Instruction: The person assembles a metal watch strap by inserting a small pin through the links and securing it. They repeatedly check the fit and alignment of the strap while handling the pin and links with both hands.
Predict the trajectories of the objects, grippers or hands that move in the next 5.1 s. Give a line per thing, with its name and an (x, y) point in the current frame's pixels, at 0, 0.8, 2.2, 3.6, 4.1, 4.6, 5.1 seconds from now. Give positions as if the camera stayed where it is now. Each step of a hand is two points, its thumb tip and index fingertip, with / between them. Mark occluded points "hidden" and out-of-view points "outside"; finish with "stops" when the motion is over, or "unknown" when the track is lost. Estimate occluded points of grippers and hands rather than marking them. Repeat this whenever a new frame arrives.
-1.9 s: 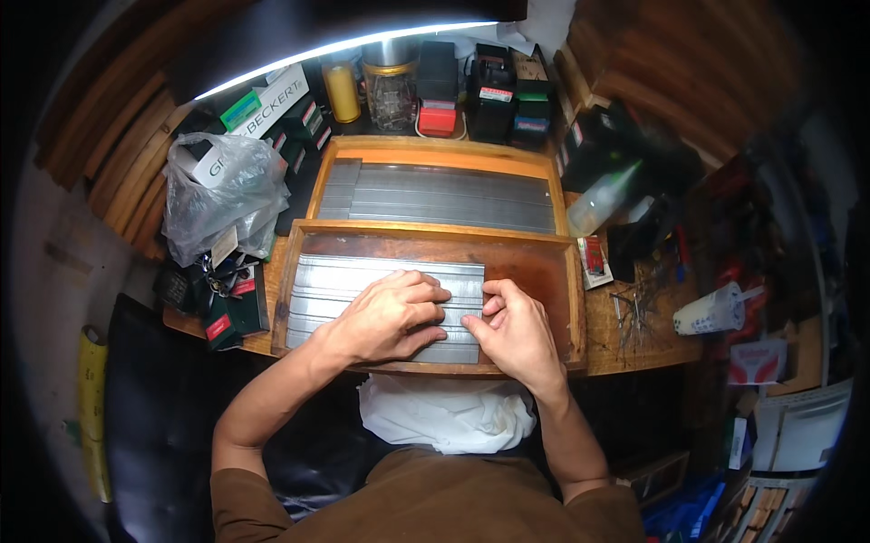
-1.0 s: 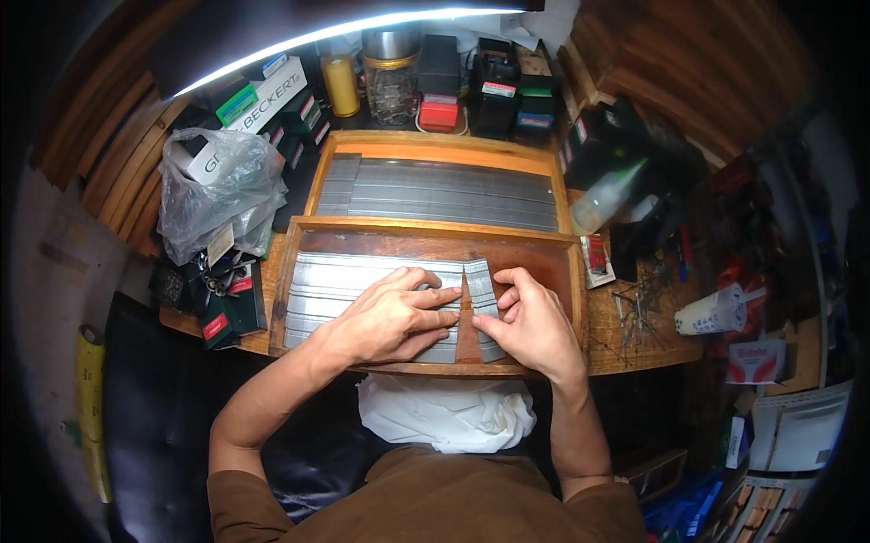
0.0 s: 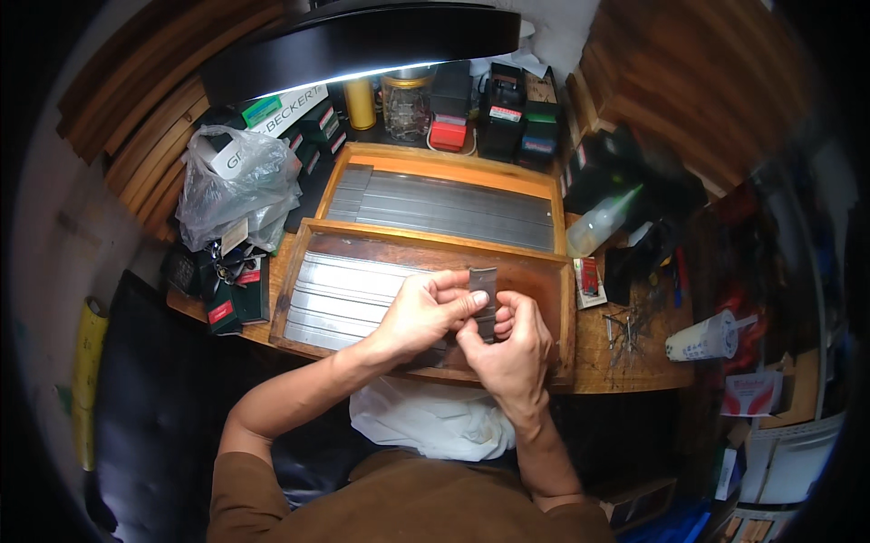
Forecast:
flat bundle of metal needles: (483, 310) (478, 410) (463, 440) (462, 446) stops
left hand: (481, 297)/(483, 281) (492, 399)/(498, 393) (473, 451)/(479, 437) (473, 431)/(479, 420) (474, 440)/(480, 433) stops
right hand: (470, 322)/(500, 298) (469, 475)/(464, 459) (455, 471)/(454, 466) (571, 439)/(536, 429) (584, 429)/(544, 421) (580, 428)/(540, 420) (576, 423)/(530, 420)

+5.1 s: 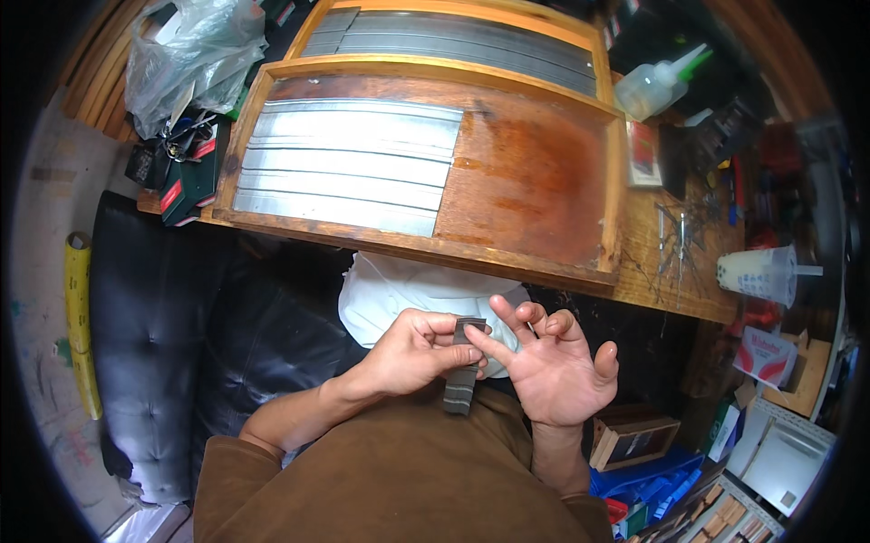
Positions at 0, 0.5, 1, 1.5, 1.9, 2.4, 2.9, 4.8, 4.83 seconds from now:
flat bundle of metal needles: (462, 365) (463, 364) (464, 365) (466, 369) (469, 372) (474, 377) (472, 372) (466, 345) (466, 344)
right hand: (618, 348)/(557, 334) (632, 345)/(580, 334) (632, 345)/(578, 336) (634, 346)/(576, 335) (632, 343)/(573, 333) (624, 336)/(568, 331) (631, 343)/(579, 338) (458, 396)/(456, 389) (465, 394)/(466, 385)

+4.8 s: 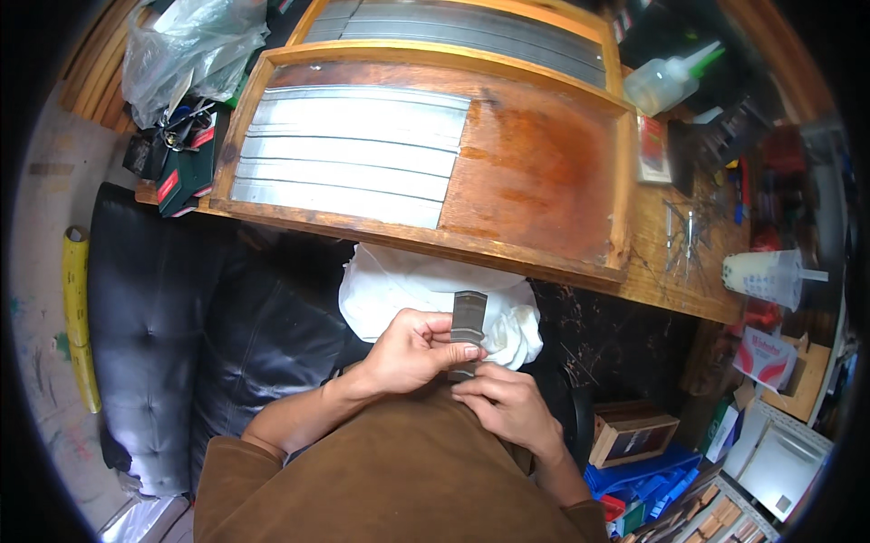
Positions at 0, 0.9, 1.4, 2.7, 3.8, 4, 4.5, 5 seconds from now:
flat bundle of metal needles: (466, 339) (464, 338) (450, 352) (460, 314) (455, 313) (446, 314) (463, 309) (460, 306)
left hand: (473, 345)/(481, 333) (476, 341)/(477, 335) (459, 361)/(463, 356) (461, 312)/(473, 304) (464, 323)/(469, 317) (460, 326)/(463, 323) (448, 332)/(457, 323) (456, 327)/(447, 327)
right hand: (466, 389)/(467, 381) (460, 324)/(474, 296) (498, 285)/(500, 283) (446, 367)/(450, 354) (459, 376)/(455, 362) (485, 348)/(489, 334) (457, 335)/(456, 324) (464, 328)/(460, 313)

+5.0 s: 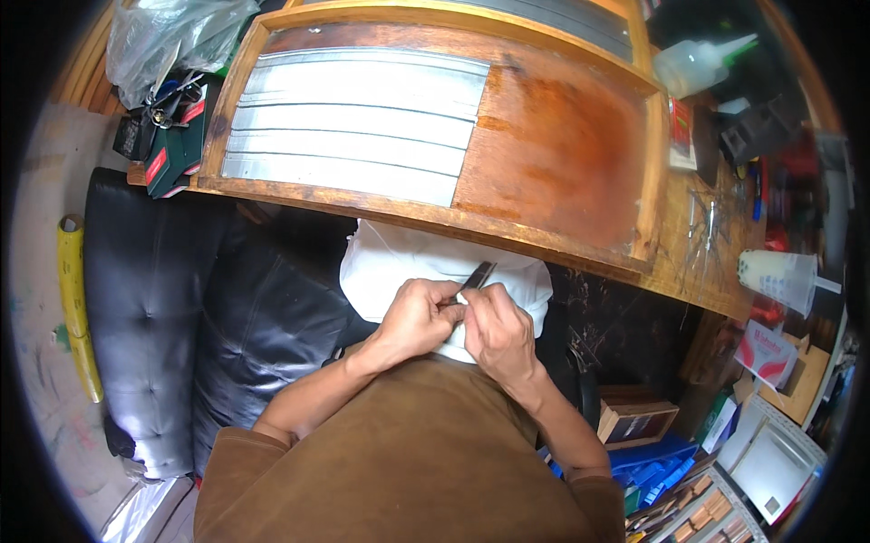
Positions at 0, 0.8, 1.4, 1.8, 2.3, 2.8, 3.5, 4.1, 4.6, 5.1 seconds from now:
flat bundle of metal needles: (470, 288) (468, 299) (446, 327) (441, 310) (475, 313) (475, 304) (470, 320) (467, 347) (473, 356) (471, 360)
left hand: (465, 310)/(456, 309) (464, 318)/(465, 306) (459, 339)/(465, 320) (456, 326)/(464, 309) (492, 293)/(493, 290) (493, 289)/(492, 290) (491, 300)/(493, 288) (488, 329)/(496, 304) (491, 337)/(502, 321) (488, 345)/(501, 336)
right hand: (474, 311)/(471, 296) (483, 320)/(481, 309) (444, 400)/(467, 381) (444, 390)/(442, 373) (441, 387)/(446, 372) (446, 369)/(446, 359) (496, 370)/(503, 350) (647, 345)/(601, 312) (645, 337)/(595, 311) (479, 335)/(485, 301)

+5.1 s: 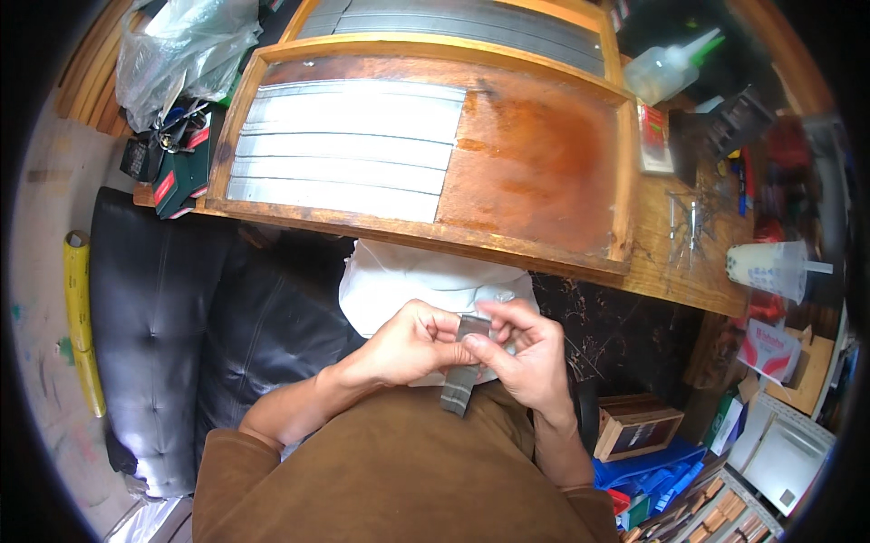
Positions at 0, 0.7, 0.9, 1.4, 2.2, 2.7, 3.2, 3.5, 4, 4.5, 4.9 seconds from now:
flat bundle of metal needles: (464, 367) (460, 315) (467, 324) (446, 345) (461, 322) (450, 331) stops
left hand: (479, 352)/(492, 343) (463, 320)/(481, 307) (458, 322)/(480, 310) (445, 348)/(460, 333) (477, 294)/(478, 300) (439, 329)/(468, 317) (438, 327)/(463, 313) (441, 328)/(463, 314) (449, 334)/(467, 317) (448, 334)/(469, 315) (441, 331)/(464, 317)
right hand: (470, 343)/(476, 310) (461, 319)/(464, 307) (459, 334)/(467, 308) (447, 349)/(446, 333) (472, 277)/(461, 275) (452, 334)/(454, 319) (446, 332)/(451, 315) (444, 331)/(447, 314) (456, 332)/(452, 313) stops

